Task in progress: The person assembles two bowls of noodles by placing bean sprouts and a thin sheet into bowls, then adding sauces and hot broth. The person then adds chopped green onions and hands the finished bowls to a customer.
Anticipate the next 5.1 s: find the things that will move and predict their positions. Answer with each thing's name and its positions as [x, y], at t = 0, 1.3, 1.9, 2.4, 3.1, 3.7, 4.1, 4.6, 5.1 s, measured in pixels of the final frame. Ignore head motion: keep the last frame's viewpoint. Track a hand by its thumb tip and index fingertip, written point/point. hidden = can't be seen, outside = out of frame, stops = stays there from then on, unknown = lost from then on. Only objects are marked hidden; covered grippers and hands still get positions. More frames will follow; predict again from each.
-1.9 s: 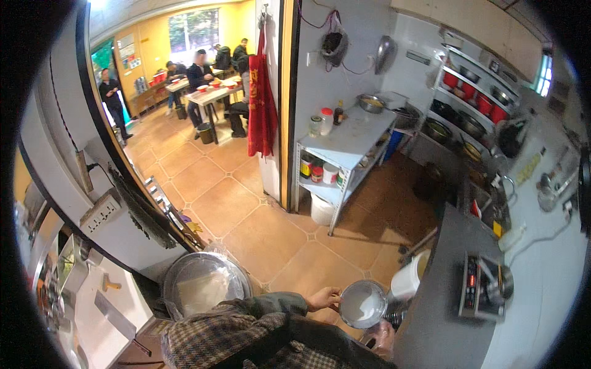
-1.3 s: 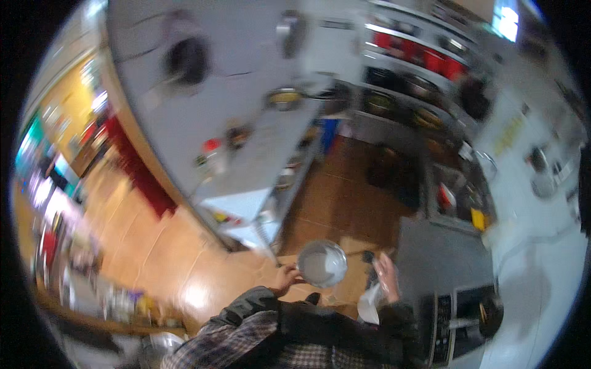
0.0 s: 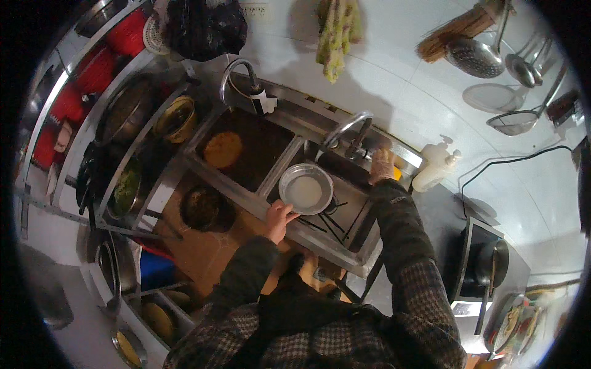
small steel bowl: [306, 189] [306, 179] [297, 173] [300, 167] [302, 172] [301, 170] [297, 170] [300, 181] [334, 221]
left hand: [290, 205]/[287, 209] [289, 189]/[288, 190] [277, 185]/[280, 182] [280, 180]/[282, 177] [281, 184]/[282, 182] [278, 184]/[281, 179] [272, 183]/[275, 180] [275, 189]/[277, 187] [308, 220]/[315, 209]
right hand: [368, 175]/[374, 149] [381, 296]/[398, 284] [361, 236]/[366, 230] [360, 260]/[365, 255] [363, 267]/[367, 261] [360, 261]/[363, 254] [365, 178]/[375, 177] [367, 158]/[378, 168] [374, 273]/[378, 271]

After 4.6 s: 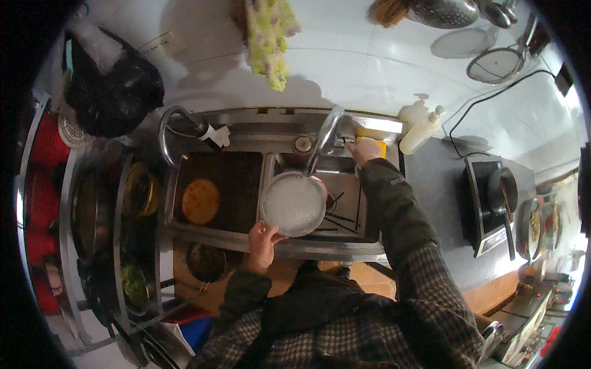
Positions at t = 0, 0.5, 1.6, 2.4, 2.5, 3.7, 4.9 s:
small steel bowl: [294, 204] [347, 225] [514, 292] [537, 273] [537, 272] [552, 247] [556, 242]
metal faucet handle: [345, 142] [356, 150] hidden hidden hidden hidden hidden
left hand: [274, 225]/[274, 221] [320, 238]/[320, 222] [513, 287]/[513, 286] [535, 272]/[536, 271] [535, 271]/[536, 270] [550, 253]/[550, 250] [553, 249]/[554, 250]
right hand: [346, 144]/[360, 148] [401, 252]/[403, 246] [481, 337]/[479, 336] [533, 296]/[532, 295] [534, 294]/[534, 293] [543, 259]/[543, 258] [545, 256]/[545, 256]

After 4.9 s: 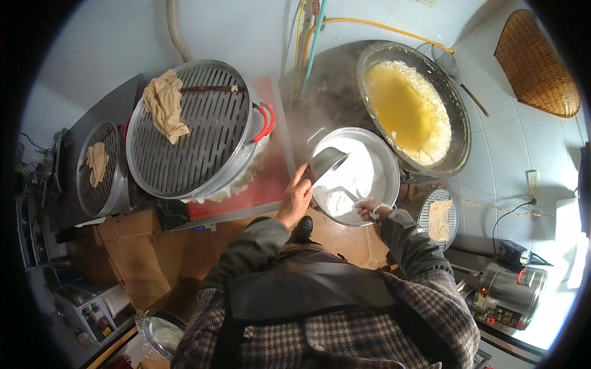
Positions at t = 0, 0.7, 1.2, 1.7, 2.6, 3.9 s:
small steel bowl: [327, 164] [273, 195] [275, 186] stops
long-handled metal ladle: [350, 196] [348, 211] [365, 191] [343, 186] [368, 182] [380, 202]
left hand: [309, 188]/[305, 190] [265, 215]/[261, 219] [251, 215]/[250, 211] [236, 274]/[236, 273] [230, 258]/[229, 257] [235, 228]/[234, 227]
right hand: [355, 207]/[357, 208] [358, 213]/[360, 217] [383, 202]/[385, 202] [350, 195]/[354, 194] [374, 195]/[374, 188] [368, 260]/[376, 243]

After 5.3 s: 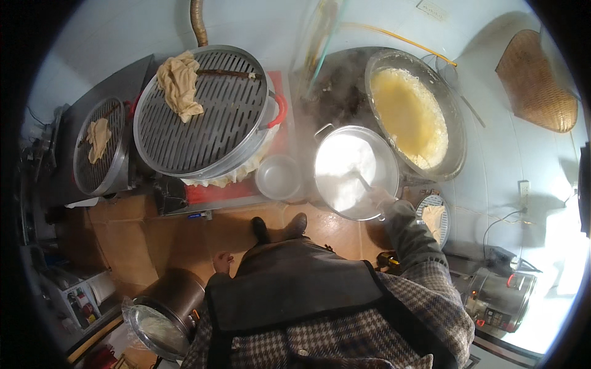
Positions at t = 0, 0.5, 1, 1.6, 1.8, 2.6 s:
long-handled metal ladle: [362, 182] [352, 209] [357, 192] [380, 210] [379, 199] [331, 192]
left hand: [225, 252]/[226, 250] [222, 251]/[222, 249] [221, 231]/[220, 229] [226, 238]/[227, 238] [229, 245]/[230, 245] [194, 112]/[191, 108]
right hand: [366, 194]/[365, 195] [361, 217]/[360, 219] [357, 233]/[358, 223] [365, 266]/[374, 247] [367, 255]/[379, 238] [332, 204]/[339, 187]

